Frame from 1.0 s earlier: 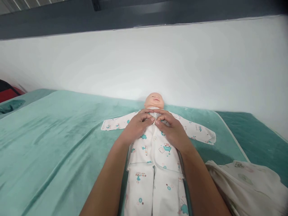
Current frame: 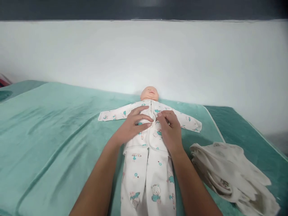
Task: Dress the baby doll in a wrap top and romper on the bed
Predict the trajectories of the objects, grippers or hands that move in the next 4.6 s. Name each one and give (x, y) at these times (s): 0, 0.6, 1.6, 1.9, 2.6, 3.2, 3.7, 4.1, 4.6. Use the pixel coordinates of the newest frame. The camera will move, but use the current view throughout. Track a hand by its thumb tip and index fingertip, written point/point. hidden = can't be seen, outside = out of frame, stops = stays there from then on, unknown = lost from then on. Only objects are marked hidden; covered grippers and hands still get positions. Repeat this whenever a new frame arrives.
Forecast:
white baby top with teal print: (149, 126) (152, 127) (151, 129) (150, 128) (162, 124) (121, 124) (123, 130) (124, 127) (122, 125)
left hand: (151, 125)/(154, 124) (150, 126)/(148, 128) (153, 127)/(154, 125) (150, 128)/(152, 128) (144, 119)/(142, 119) (111, 111)/(110, 110) (132, 109)/(133, 105) (128, 110)/(132, 105) (121, 110)/(123, 108)
right hand: (160, 115)/(157, 122) (155, 126)/(152, 130) (154, 127)/(153, 130) (150, 128)/(155, 129) (190, 123)/(190, 124) (167, 125)/(168, 119) (161, 109)/(158, 104) (163, 108)/(157, 106) (162, 103)/(157, 101)

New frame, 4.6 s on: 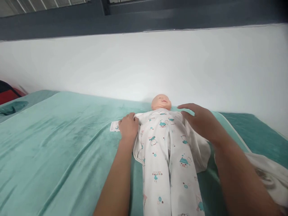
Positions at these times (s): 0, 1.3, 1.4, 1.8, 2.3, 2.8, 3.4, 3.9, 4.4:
baby doll: (162, 126) (172, 127) (172, 127) (167, 128) (166, 124) (165, 123) (159, 120) (154, 117) (152, 119)
white baby top with teal print: (140, 137) (144, 141) (144, 140) (142, 142) (142, 142) (194, 139) (198, 144) (194, 137) (194, 139)
left hand: (134, 119)/(136, 116) (131, 121)/(133, 122) (130, 122)/(133, 121) (133, 120)/(135, 115) (133, 120)/(135, 116) (140, 120)/(144, 108) (188, 124)/(187, 124) (181, 121)/(184, 120) (187, 124)/(188, 124)
right hand: (181, 113)/(174, 110) (153, 114)/(155, 113) (154, 113)/(156, 112) (147, 118)/(146, 116) (175, 114)/(171, 110) (193, 123)/(187, 114) (193, 120)/(189, 116) (200, 121)/(197, 116) (200, 122)/(197, 117)

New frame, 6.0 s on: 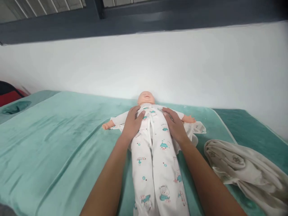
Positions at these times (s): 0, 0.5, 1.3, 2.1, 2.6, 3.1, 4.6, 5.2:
white baby pants with teal print: (155, 160) (157, 165) (156, 168) (158, 179) (159, 182) (158, 187) (155, 194) outside
left hand: (144, 111)/(143, 107) (149, 113)/(147, 116) (147, 116)/(144, 116) (138, 146)/(134, 151) (145, 169)/(135, 148) (143, 165)/(137, 159) (146, 198)/(140, 173) outside
right hand: (166, 114)/(163, 110) (156, 120)/(157, 110) (175, 120)/(177, 132) (172, 143)/(177, 149) (168, 155)/(170, 154) (164, 176)/(163, 165) outside/(171, 200) unknown

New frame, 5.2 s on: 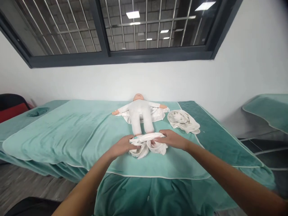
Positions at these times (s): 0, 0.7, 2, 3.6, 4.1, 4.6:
baby doll: (140, 111) (140, 111) hidden (122, 104) (105, 108) (99, 108)
white baby pants with teal print: (148, 144) (147, 129) (131, 125) (129, 137) stops
left hand: (141, 146)/(140, 143) (133, 112)/(129, 116) (104, 90)/(105, 98) (122, 104)/(125, 106) (100, 109)/(103, 113) (96, 110)/(96, 112)
right hand: (155, 140)/(161, 142) (146, 115)/(158, 113) (130, 108)/(131, 113) unknown

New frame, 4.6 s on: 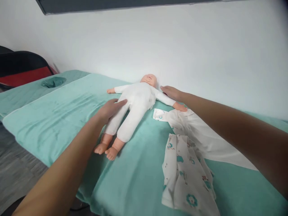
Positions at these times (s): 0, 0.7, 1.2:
baby doll: (135, 99) (182, 118) (182, 118)
white baby top with teal print: (202, 133) (197, 126) (248, 165)
white baby pants with teal print: (187, 173) (247, 192) outside
left hand: (127, 100)/(124, 103) outside unknown

